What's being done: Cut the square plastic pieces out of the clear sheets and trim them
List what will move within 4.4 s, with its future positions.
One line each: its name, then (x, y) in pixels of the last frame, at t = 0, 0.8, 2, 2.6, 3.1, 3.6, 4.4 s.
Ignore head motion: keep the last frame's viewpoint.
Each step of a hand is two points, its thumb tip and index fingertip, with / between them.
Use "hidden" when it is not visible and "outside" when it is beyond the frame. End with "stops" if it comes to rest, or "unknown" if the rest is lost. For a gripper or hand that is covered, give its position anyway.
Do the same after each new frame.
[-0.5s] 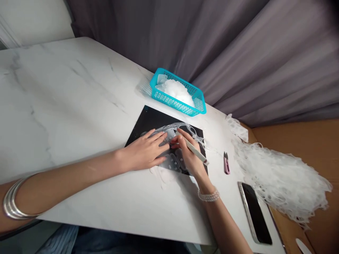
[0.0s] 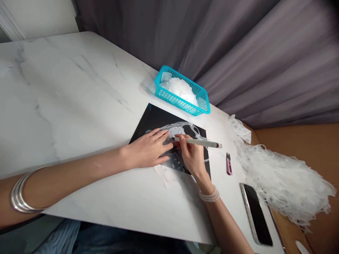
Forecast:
white-handled craft knife: (197, 142) (188, 153) (253, 152) (204, 142) (215, 140) (220, 148) (200, 171)
clear molded plastic sheet: (174, 141) (175, 140) (188, 153) (186, 156) (188, 151) (195, 161) (195, 161)
square translucent plastic piece: hidden hidden (210, 132) (181, 149) (178, 125) (182, 132) (191, 131)
left hand: (169, 156)/(172, 143) (169, 157)/(171, 139) (187, 131)/(179, 137) (192, 142)/(186, 143) (177, 115)/(178, 115) (179, 122)/(182, 122) (187, 118)/(191, 128)
right hand: (181, 136)/(174, 138) (175, 140)/(169, 137) (236, 137)/(225, 130) (187, 134)/(199, 137) (205, 130)/(215, 137) (196, 137)/(208, 141) (191, 144)/(199, 154)

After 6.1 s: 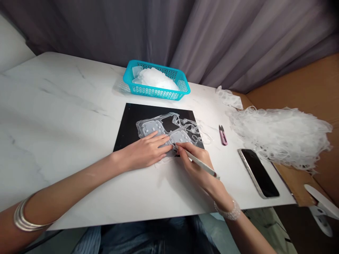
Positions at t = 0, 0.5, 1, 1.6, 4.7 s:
white-handled craft knife: (197, 162) (195, 173) (180, 171) (272, 153) (223, 198)
clear molded plastic sheet: (167, 132) (166, 133) (167, 129) (167, 134) (177, 135)
left hand: (165, 154)/(175, 150) (165, 153)/(174, 148) (163, 153)/(168, 148) (164, 153)/(173, 146) (151, 83)/(147, 55)
right hand: (180, 148)/(174, 147) (183, 159)/(176, 159) (173, 147)/(168, 142) (249, 134)/(249, 129) (194, 198)/(198, 202)

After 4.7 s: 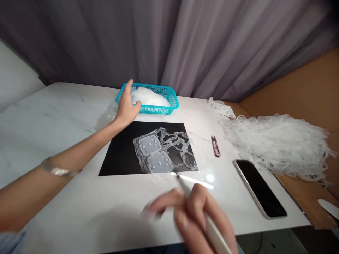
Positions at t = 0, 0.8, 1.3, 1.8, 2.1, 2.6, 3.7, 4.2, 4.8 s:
white-handled craft knife: (207, 220) (210, 151) (167, 169) (167, 185) (160, 176) (194, 154) (174, 158) (177, 157) (172, 169)
clear molded plastic sheet: (162, 150) (154, 142) (149, 139) (150, 141) (150, 139) (151, 138) (149, 140) (155, 140) (143, 142)
square translucent plastic piece: hidden hidden hidden hidden hidden (161, 146) (135, 152) (129, 148) (127, 149)
left hand: (139, 101)/(134, 79) (146, 150)/(152, 139) (143, 167)/(147, 155) (142, 167)/(147, 157) (142, 168)/(146, 164) (139, 167)/(149, 159) (138, 154)/(144, 147) (141, 152)/(143, 148) (136, 152)/(139, 146)
right hand: (175, 221)/(180, 226) (199, 132)/(194, 129) (150, 158)/(148, 157) (151, 163)/(147, 166) (148, 158)/(144, 156) (174, 142)/(168, 137) (150, 152)/(162, 150) (166, 147)/(172, 149) (140, 158)/(163, 159)

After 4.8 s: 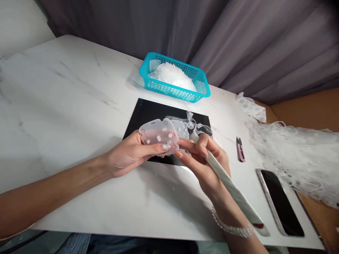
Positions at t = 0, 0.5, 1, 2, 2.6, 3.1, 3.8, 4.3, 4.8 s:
white-handled craft knife: (225, 178) (223, 175) (228, 163) (227, 184) (230, 169) (217, 169) (221, 91) (204, 128) (229, 125)
clear molded plastic sheet: (185, 128) (185, 128) (185, 128) (185, 128) (185, 128) (185, 128) (185, 139) (181, 138) (188, 136)
square translucent plastic piece: (159, 136) (160, 137) (171, 134) (159, 144) (160, 148) (161, 150) hidden hidden hidden
left hand: (171, 143)/(177, 136) (173, 149)/(179, 137) (159, 142)/(178, 133) (150, 116)/(170, 127) (150, 118)/(174, 130) (152, 123)/(174, 132) (164, 152)/(174, 139) (169, 168)/(175, 146) (163, 155)/(172, 138)
right hand: (177, 151)/(204, 158) (177, 147)/(200, 154) (185, 141)/(203, 147) (196, 143)/(210, 165) (194, 137)/(208, 147) (181, 142)/(197, 149) (213, 70)/(206, 82) (195, 111)/(185, 117) (230, 105)/(209, 105)

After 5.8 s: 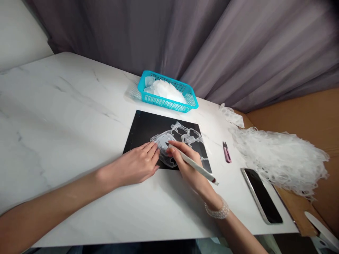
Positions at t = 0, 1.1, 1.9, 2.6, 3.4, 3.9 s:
white-handled craft knife: (193, 164) (179, 168) (245, 149) (213, 148) (186, 154) (190, 160)
clear molded plastic sheet: (176, 141) (176, 140) (185, 145) (179, 145) (192, 140) (191, 140)
square translucent plastic piece: hidden hidden (207, 133) (156, 149) (152, 146) (150, 146)
left hand: (158, 166)/(160, 150) (156, 166)/(156, 159) (156, 162)/(161, 155) (155, 133)/(165, 141) (160, 140)/(162, 140) (162, 147)/(161, 140)
right hand: (172, 148)/(168, 143) (165, 151)/(158, 147) (229, 133)/(226, 128) (193, 126)/(189, 139) (169, 143)/(177, 145) (169, 149)/(180, 151)

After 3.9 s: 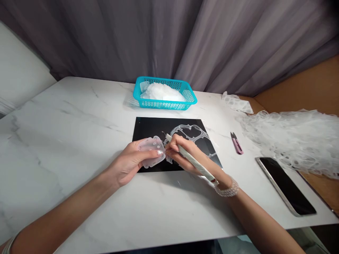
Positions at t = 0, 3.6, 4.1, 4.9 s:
white-handled craft knife: (192, 159) hidden hidden (289, 162)
left hand: (162, 150)/(161, 144) outside outside (120, 141)/(160, 146)

